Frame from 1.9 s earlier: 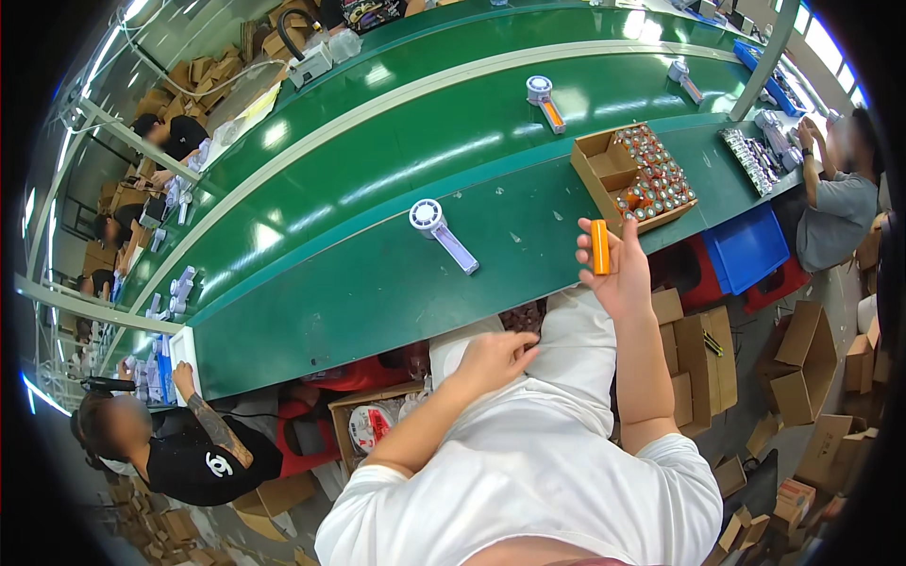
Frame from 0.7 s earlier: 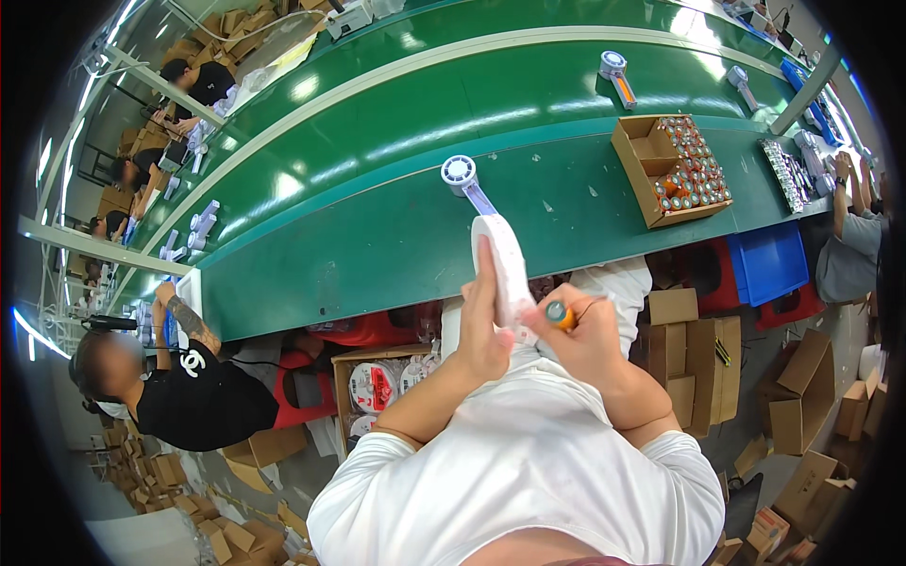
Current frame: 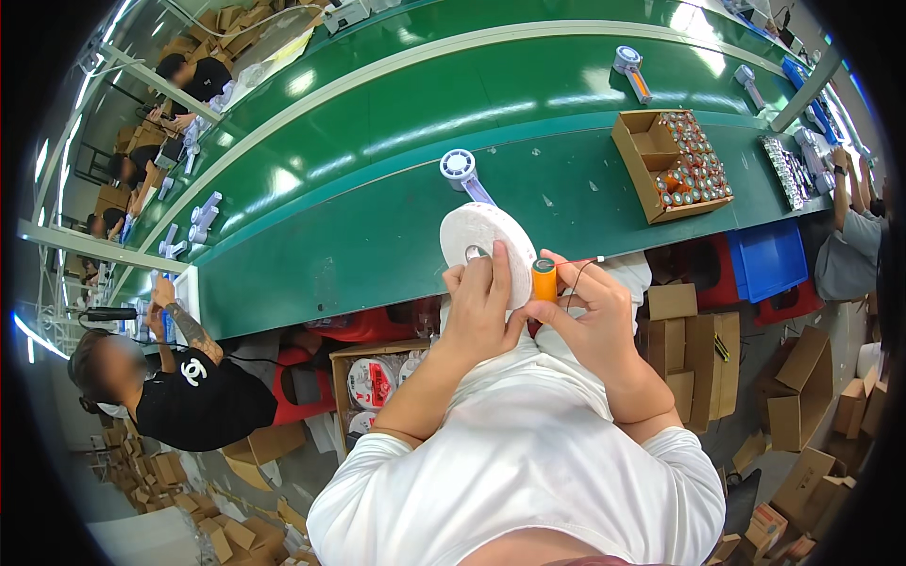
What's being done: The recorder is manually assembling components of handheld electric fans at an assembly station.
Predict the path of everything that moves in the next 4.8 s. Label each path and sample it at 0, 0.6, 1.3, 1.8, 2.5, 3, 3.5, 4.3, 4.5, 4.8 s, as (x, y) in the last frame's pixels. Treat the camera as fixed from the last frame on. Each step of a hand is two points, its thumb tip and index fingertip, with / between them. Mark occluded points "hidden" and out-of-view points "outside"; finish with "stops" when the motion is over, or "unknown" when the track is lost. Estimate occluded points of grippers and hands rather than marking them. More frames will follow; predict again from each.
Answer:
orange battery with wire: (545, 280) (587, 236) (589, 198) (590, 207) (575, 215) (511, 214) (517, 216) (553, 130) (560, 113) (569, 89)
white foam tape roll: (486, 255) (519, 288) (484, 334) stops
lavender handheld fan: (464, 178) (464, 178) (464, 178) (477, 182) (481, 194) (483, 197) (487, 195) (517, 116) (541, 78) (564, 75)
left hand: (532, 305)/(501, 242) (557, 328)/(539, 262) (498, 344)/(493, 323) (477, 197)/(477, 189) (473, 162)/(476, 149) (473, 161)/(474, 137) (474, 160)/(470, 131) (471, 154)/(446, 134) (476, 163)/(470, 147) (470, 165)/(472, 158)
right hand: (534, 305)/(544, 253) (585, 241)/(606, 210) (590, 192)/(594, 181) (587, 203)/(593, 188) (568, 215)/(576, 186) (501, 217)/(502, 188) (503, 217)/(503, 188) (520, 138)/(521, 114) (533, 102)/(543, 81) (523, 187)/(525, 171)

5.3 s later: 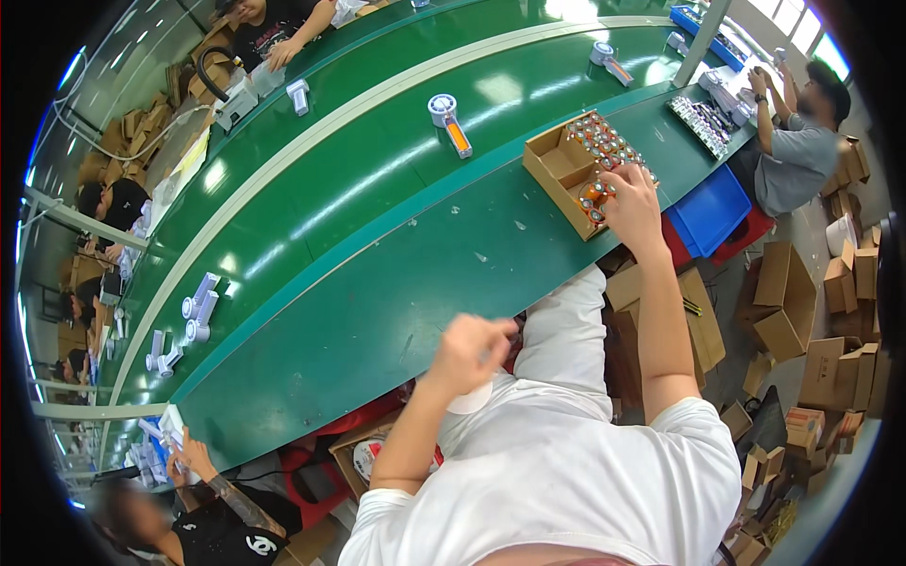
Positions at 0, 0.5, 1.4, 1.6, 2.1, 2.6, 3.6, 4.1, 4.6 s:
white foam tape roll: (469, 391) (458, 385) (474, 340) (451, 349) (454, 302) (456, 310) (510, 306) (455, 291) (474, 290)
orange battery with wire: hidden (589, 171) (586, 176) (604, 140) (547, 280) (524, 311) (555, 308) (539, 321) (532, 294)
left hand: (498, 338)/(502, 329) (490, 392)/(469, 369) (475, 373)/(457, 318) (456, 369)/(426, 321) (476, 326)/(419, 282) (511, 337)/(438, 294) (493, 298)/(496, 277) (473, 306)/(437, 265) (514, 323)/(473, 268)
right hand: (613, 195)/(605, 179) (592, 156)/(593, 149) (594, 178)/(588, 162) (615, 145)/(607, 132) (545, 248)/(511, 256) (492, 321)/(498, 317) (549, 319)/(546, 296) (537, 327)/(532, 316) (531, 295)/(530, 272)

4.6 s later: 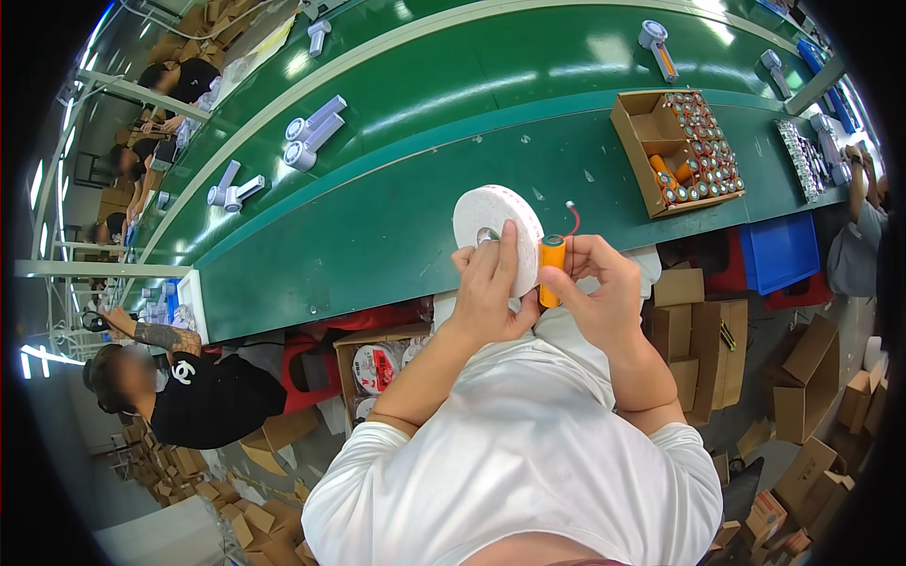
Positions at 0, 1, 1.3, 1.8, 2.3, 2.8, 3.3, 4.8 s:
white foam tape roll: (495, 239) (493, 275) (504, 268) (478, 318) (350, 259) (333, 273) stops
orange battery with wire: (551, 270) (591, 229) (580, 231) (596, 195) (595, 201) (585, 206) (563, 228) (517, 216)
lavender handheld fan: (311, 144) (311, 144) (311, 144) (311, 144) (311, 144) (349, 103) (465, 151) (484, 192)
left hand: (527, 289)/(498, 218) (526, 318)/(518, 259) (538, 309)/(533, 251) (492, 354)/(489, 315) (373, 247)/(352, 231) (385, 101)/(374, 89) (466, 165)/(469, 132) (496, 172)/(499, 158)
right hand: (549, 272)/(559, 245) (604, 223)/(602, 221) (581, 232)/(588, 219) (596, 195)/(603, 180) (596, 197)/(602, 184) (586, 199)/(593, 184) (567, 228)/(570, 197) (517, 228)/(511, 202)

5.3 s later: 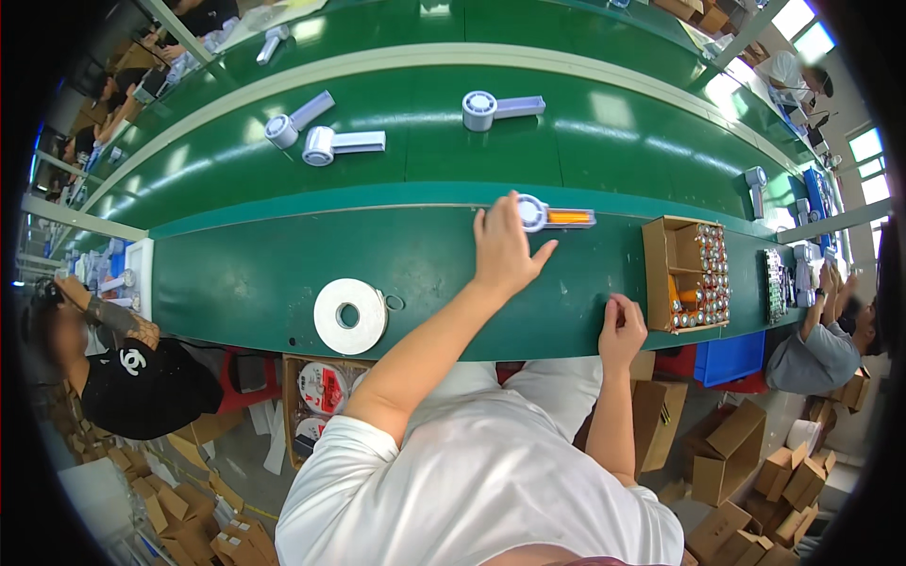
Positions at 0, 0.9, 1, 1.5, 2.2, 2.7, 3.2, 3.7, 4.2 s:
lavender handheld fan: (549, 215) (651, 173) (651, 173) (647, 165) (693, 156) stops
lavender handheld fan: (497, 109) (572, 291) (562, 279) (554, 277) (554, 277) (564, 252) (557, 245) stops
lavender handheld fan: (338, 144) (338, 144) (338, 144) (401, 133) (465, 220) (465, 220) (495, 244) (486, 240) (486, 240)
lavender handheld fan: (294, 120) (294, 120) (294, 120) (294, 120) (294, 120) (397, 139) (398, 225) (388, 219) (388, 219)
left hand: (547, 235)/(524, 194) (540, 281)/(568, 231) (510, 219)/(526, 176) (396, 145)/(390, 118) (452, 176)/(447, 119) (389, 145)/(367, 120) (399, 252)/(393, 195) (445, 354)/(437, 337) (448, 420)/(448, 416)
right hand: (609, 300)/(613, 292) (560, 311)/(585, 275) (555, 314)/(576, 277) (627, 185)/(643, 179) (583, 244)/(586, 217) (563, 301)/(568, 282) (483, 301)/(491, 273) (591, 357)/(602, 352) (587, 382)/(594, 384)

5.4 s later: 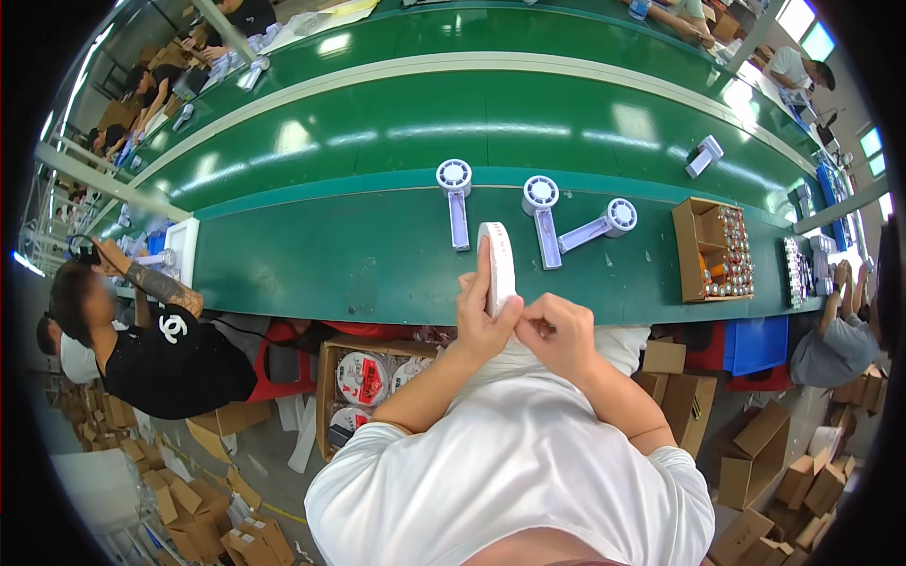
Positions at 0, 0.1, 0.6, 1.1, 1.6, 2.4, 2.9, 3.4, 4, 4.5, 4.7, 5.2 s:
white foam tape roll: (497, 269) (480, 274) (487, 275) (522, 297) (540, 312) (568, 323) (563, 324) (591, 292) (584, 296) (584, 300) (582, 302) (595, 352)
orange battery with wire: hidden hidden hidden hidden hidden hidden (732, 253) (675, 316) (648, 351) (620, 352) (626, 350) (694, 349)
left hand: (518, 299)/(480, 243) (482, 290)/(472, 255) (505, 302)/(474, 250) (535, 323)/(518, 272) (548, 338)/(534, 285) (571, 351)/(570, 295) (565, 355)/(559, 296) (603, 326)/(582, 258) (603, 348)/(590, 280) (593, 355)/(611, 297) (588, 356)/(607, 299) (602, 398)/(624, 342)
right hand: (516, 319)/(524, 317) (527, 350)/(529, 355) (609, 291)/(615, 287) (573, 224)/(583, 253) (621, 257)/(624, 266) (701, 262)/(709, 255) (728, 259)/(735, 252) (691, 305)/(673, 296) (650, 361)/(651, 332) (611, 361)/(629, 342) (615, 357)/(633, 337) (682, 348)/(705, 329)

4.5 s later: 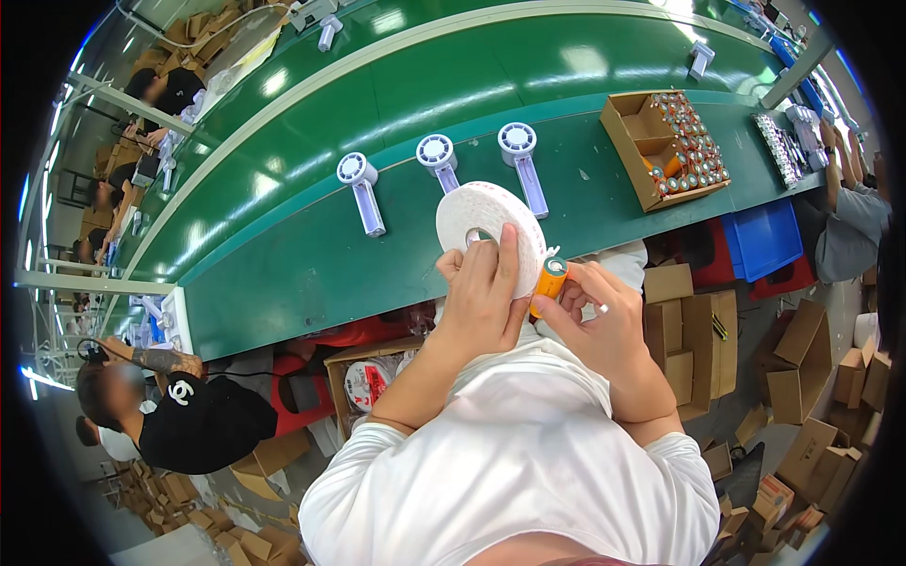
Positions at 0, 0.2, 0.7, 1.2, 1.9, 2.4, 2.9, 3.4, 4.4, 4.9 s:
white foam tape roll: (490, 241) (493, 244) (524, 293) (528, 323) (482, 320) stops
lavender handheld fan: (442, 166) (442, 166) (442, 166) (442, 166) (442, 166) (493, 192) (511, 202) (526, 219) (552, 58) (552, 58)
orange battery with wire: (548, 286) (556, 282) (642, 257) (670, 197) (475, 228) (532, 231) (524, 223) hidden hidden hidden
left hand: (526, 298)/(507, 226) (523, 301)/(511, 231) (553, 344)/(545, 272) (540, 371)/(551, 308) (437, 234)/(442, 223) (486, 187)/(480, 174) (473, 178)/(472, 165) (473, 186)/(475, 173) (451, 170)/(444, 153) (445, 167)/(447, 160)
right hand: (542, 299)/(554, 271) (546, 294)/(560, 264) (624, 261)/(649, 230) (677, 201)/(671, 197) (477, 229)/(477, 208) (534, 233)/(524, 215) (522, 223)/(526, 187) (504, 237)/(483, 208) (595, 84)/(594, 79) (676, 171)/(681, 165)

